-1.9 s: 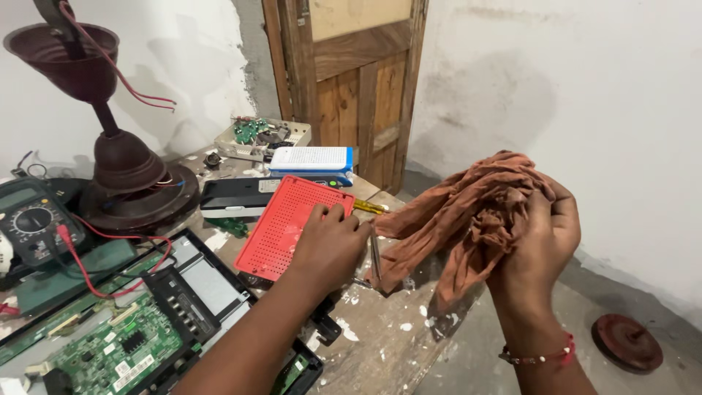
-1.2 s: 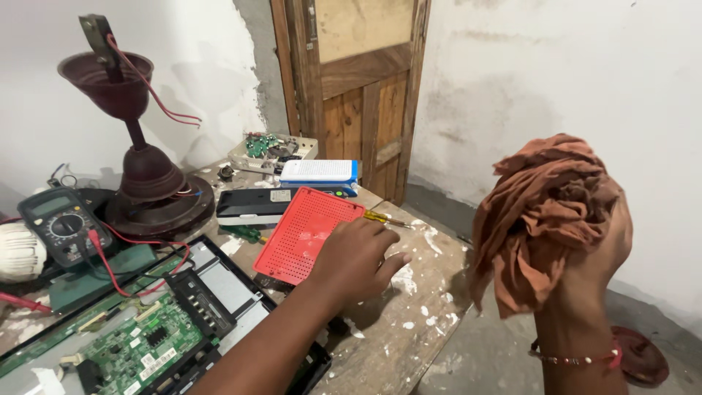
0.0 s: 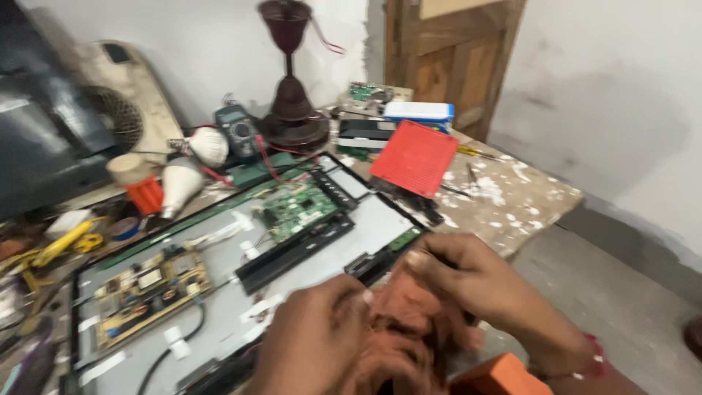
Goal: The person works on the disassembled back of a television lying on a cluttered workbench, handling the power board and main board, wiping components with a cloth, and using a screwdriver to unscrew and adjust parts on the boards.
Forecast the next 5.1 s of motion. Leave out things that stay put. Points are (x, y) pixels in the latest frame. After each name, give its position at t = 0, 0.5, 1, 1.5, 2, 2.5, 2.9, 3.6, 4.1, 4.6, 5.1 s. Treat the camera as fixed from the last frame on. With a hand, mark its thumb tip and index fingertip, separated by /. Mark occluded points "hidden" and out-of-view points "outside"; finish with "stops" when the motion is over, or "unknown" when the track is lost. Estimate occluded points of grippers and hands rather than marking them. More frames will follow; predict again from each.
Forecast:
rust-orange cloth rag: (406, 335) (358, 322) (336, 285) (485, 242) (469, 227) (458, 214) (456, 218) (463, 217) (450, 181) (455, 183) (451, 177)
left hand: (362, 302)/(362, 295) (336, 280)/(328, 287) (314, 247)/(325, 247) (316, 215)/(305, 202) (336, 199)/(330, 185) (345, 206)/(348, 187) (346, 204)/(348, 191) (345, 205)/(348, 193) (347, 205)/(346, 193) (345, 208)/(344, 199) (344, 210)/(343, 202)
right hand: (419, 262)/(421, 274) (346, 257)/(324, 273) (339, 293)/(319, 244) (470, 186)/(455, 161) (407, 187)/(390, 173) (377, 203)/(362, 194) (383, 207)/(360, 203) (400, 193)/(379, 179) (377, 204)/(361, 199) (390, 200)/(370, 190) (386, 210)/(367, 203)

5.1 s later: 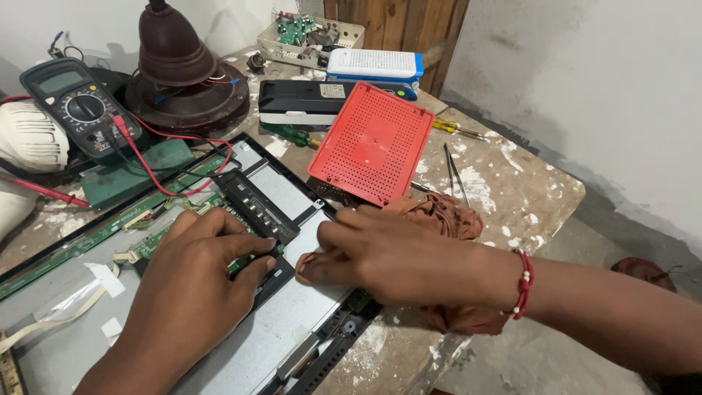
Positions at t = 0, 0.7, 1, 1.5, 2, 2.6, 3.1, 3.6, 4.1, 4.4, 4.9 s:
rust-orange cloth rag: (441, 219) (454, 301) (443, 220) (455, 300) (396, 229) (467, 308) (531, 150) (378, 221) (382, 229) (373, 221) (359, 225)
left hand: (266, 269)/(265, 250) (263, 271)/(264, 251) (261, 273)/(262, 251) (271, 269)/(268, 242) (232, 287)/(242, 253) (221, 302)/(222, 267) (233, 287)/(229, 259) (215, 245)/(204, 219) (215, 236)/(205, 213) (223, 231)/(213, 209) (222, 234)/(210, 211)
right hand: (336, 282)/(302, 269) (323, 258)/(313, 244) (329, 262)/(298, 251) (329, 244)/(318, 228) (303, 326)/(258, 338) (360, 249)/(330, 228) outside (277, 170)/(255, 164) (290, 211)/(280, 204) (282, 174)/(247, 173) (258, 198)/(225, 181)

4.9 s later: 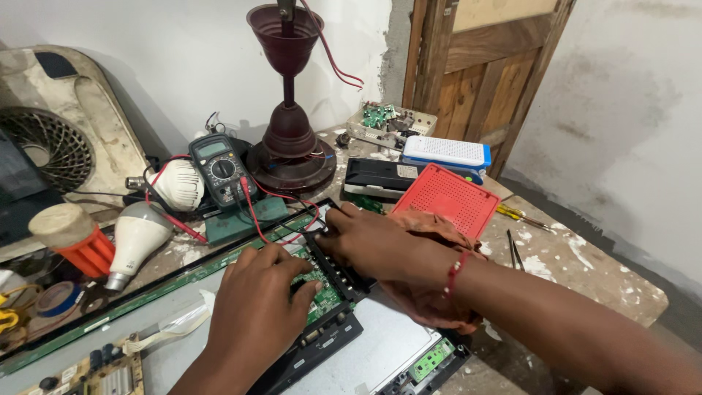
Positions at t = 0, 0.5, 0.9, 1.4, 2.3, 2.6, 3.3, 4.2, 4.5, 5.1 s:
rust-orange cloth rag: (426, 298) (427, 295) (415, 288) (419, 291) (437, 307) (439, 311) (418, 289) (434, 247) (434, 300) (420, 291)
left hand: (315, 289)/(307, 267) (315, 288)/(309, 269) (309, 287)/(304, 269) (308, 291)/(303, 272) (320, 294)/(315, 276) (318, 290)/(313, 270) (295, 288)/(292, 267) (305, 285)/(303, 264) (314, 279)/(313, 259) (312, 237)/(313, 218)
right hand: (340, 260)/(317, 242) (342, 246)/(339, 238) (320, 235)/(316, 228) (334, 257)/(334, 258) (393, 298)/(362, 297) (404, 307)/(383, 317) (322, 249)/(311, 243) (379, 313)/(345, 296) (394, 269)/(372, 251) (362, 259)/(348, 252)

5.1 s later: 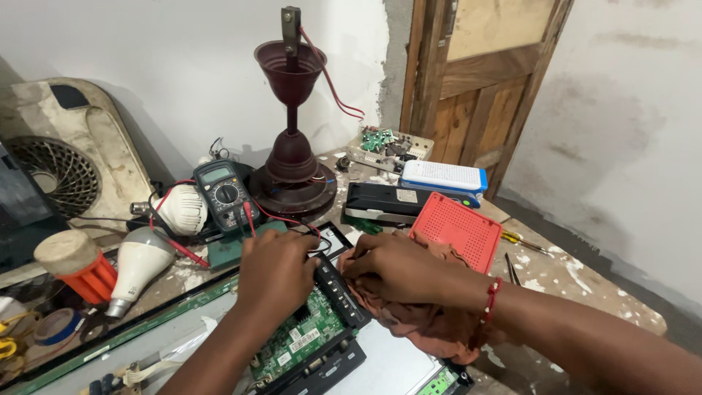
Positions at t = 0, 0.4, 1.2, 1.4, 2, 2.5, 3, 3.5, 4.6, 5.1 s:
rust-orange cloth rag: (422, 316) (424, 316) (426, 312) (422, 308) (421, 308) (420, 308) (417, 309) (437, 314) (439, 319) (433, 293)
red perforated plastic cover: (456, 232) (456, 232) (456, 232) (456, 232) (456, 232) (456, 232) (456, 232) (456, 232) (456, 232) (479, 245)
left hand: (315, 262)/(316, 243) (313, 258)/(313, 242) (302, 246)/(304, 239) (297, 244)/(299, 238) (288, 247)/(291, 239) (279, 249)/(280, 241) (280, 252)/(280, 246) (279, 255)/(279, 248) (281, 258)/(281, 252) (301, 258)/(300, 248)
right hand: (365, 284)/(351, 276) (362, 274)/(349, 265) (344, 239)/(342, 227) (330, 228)/(328, 220) (337, 252)/(330, 247) (334, 251)/(329, 245) (322, 268)/(310, 259) (362, 294)/(355, 286) (368, 293)/(355, 287) (462, 212)/(471, 196)

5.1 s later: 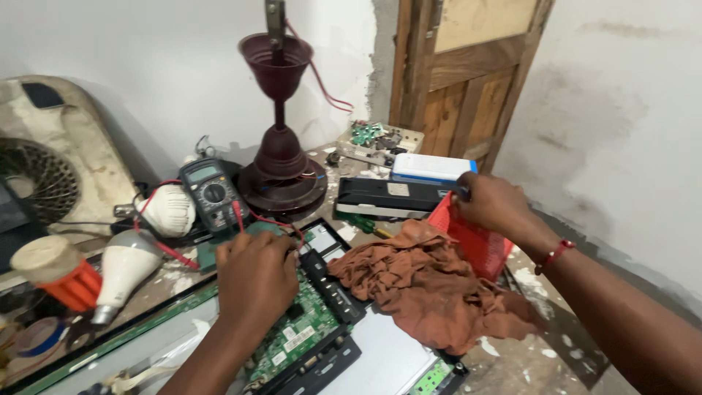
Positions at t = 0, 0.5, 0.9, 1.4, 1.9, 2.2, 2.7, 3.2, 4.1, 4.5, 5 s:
rust-orange cloth rag: (428, 285) (454, 284) (448, 272) (426, 274) (426, 274) (421, 272) (465, 213) (545, 162) (657, 158) (541, 271) (441, 318)
red perforated plastic cover: (472, 236) (511, 215) (522, 135) (392, 152) (379, 159) stops
left hand: (294, 255)/(292, 245) (423, 291)/(428, 247) (409, 283)/(416, 265) (353, 246)/(344, 230) (325, 247)/(314, 234) (316, 254)/(308, 240) (310, 255)/(299, 242) (307, 258)/(297, 244) stops
right hand: (454, 203)/(462, 188) (520, 170)/(521, 182) (585, 96)/(578, 105) (423, 140)/(419, 143) (416, 201)/(420, 193) (399, 295)/(388, 263) (494, 170)/(480, 166) (607, 92)/(591, 88) outside (489, 177)/(484, 182) (369, 274)/(370, 268)

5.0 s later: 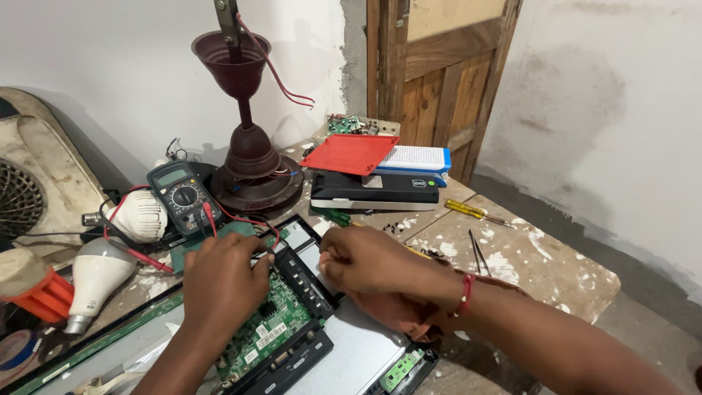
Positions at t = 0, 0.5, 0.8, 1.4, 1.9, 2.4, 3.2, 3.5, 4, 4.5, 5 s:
rust-orange cloth rag: (406, 307) (378, 298) (382, 305) (395, 315) (452, 299) (465, 251) (347, 244) (402, 254) (404, 254) (392, 258) (313, 256)
left hand: (268, 259)/(262, 248) (262, 263)/(257, 254) (261, 264)/(255, 252) (254, 267)/(250, 257) (245, 274)/(241, 260) (352, 227)/(346, 201) (313, 188)/(333, 190) (349, 206)/(364, 197) (407, 271)/(423, 273) (258, 254)/(254, 252) (263, 267)/(262, 254)
right hand: (328, 268)/(332, 262) (298, 251)/(300, 240) (304, 277)/(302, 270) (333, 296)/(324, 293) (406, 254)/(390, 239) (456, 168)/(452, 143) (411, 280)/(405, 292) (468, 214)/(436, 216) (394, 238)/(380, 193) (349, 249)/(324, 240) (309, 266)/(282, 263)

